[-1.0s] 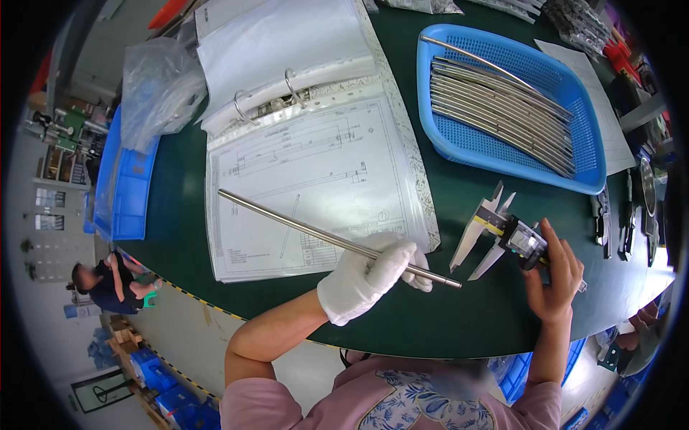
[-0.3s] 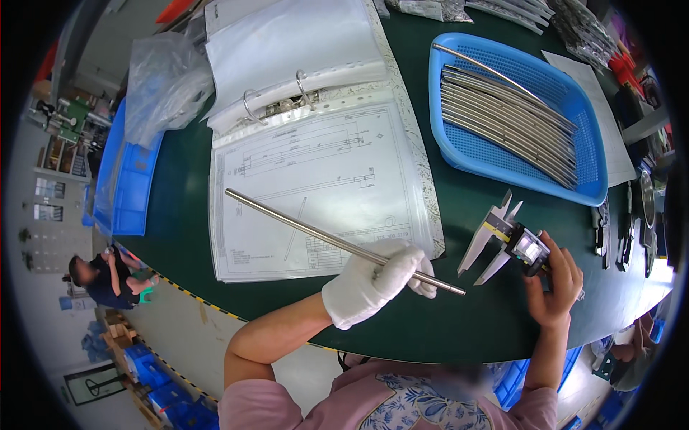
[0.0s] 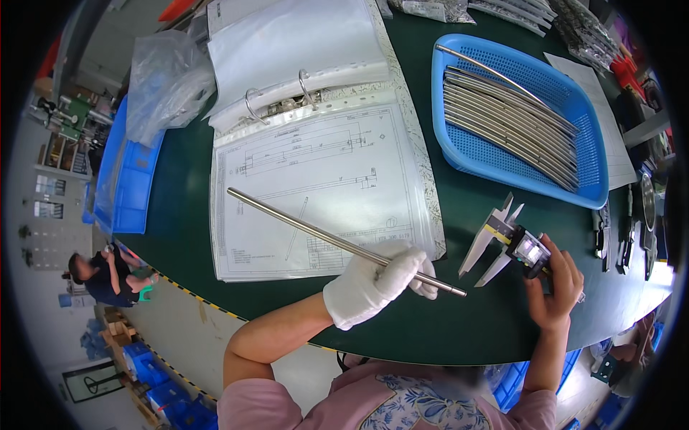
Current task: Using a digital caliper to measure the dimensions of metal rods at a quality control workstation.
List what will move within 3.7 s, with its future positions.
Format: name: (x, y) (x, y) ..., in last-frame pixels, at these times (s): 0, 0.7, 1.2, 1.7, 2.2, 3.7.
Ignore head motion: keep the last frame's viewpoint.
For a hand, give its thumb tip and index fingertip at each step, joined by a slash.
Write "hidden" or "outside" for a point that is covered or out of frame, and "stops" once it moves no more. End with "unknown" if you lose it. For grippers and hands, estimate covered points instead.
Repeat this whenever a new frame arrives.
steel rod: (343, 244) (348, 249) (351, 253) (351, 255) (356, 255) (368, 280)
digital caliper: (526, 248) (519, 254) (511, 259) (508, 260) (501, 260) (523, 214)
left hand: (418, 250)/(428, 280) (408, 254)/(420, 279) (403, 253)/(416, 279) (402, 254)/(413, 281) (399, 253)/(401, 286) (454, 299)/(442, 294)
right hand: (526, 275)/(547, 236) (518, 276)/(542, 238) (513, 282)/(539, 255) (511, 282)/(539, 260) (510, 281)/(536, 263) (522, 237)/(546, 237)

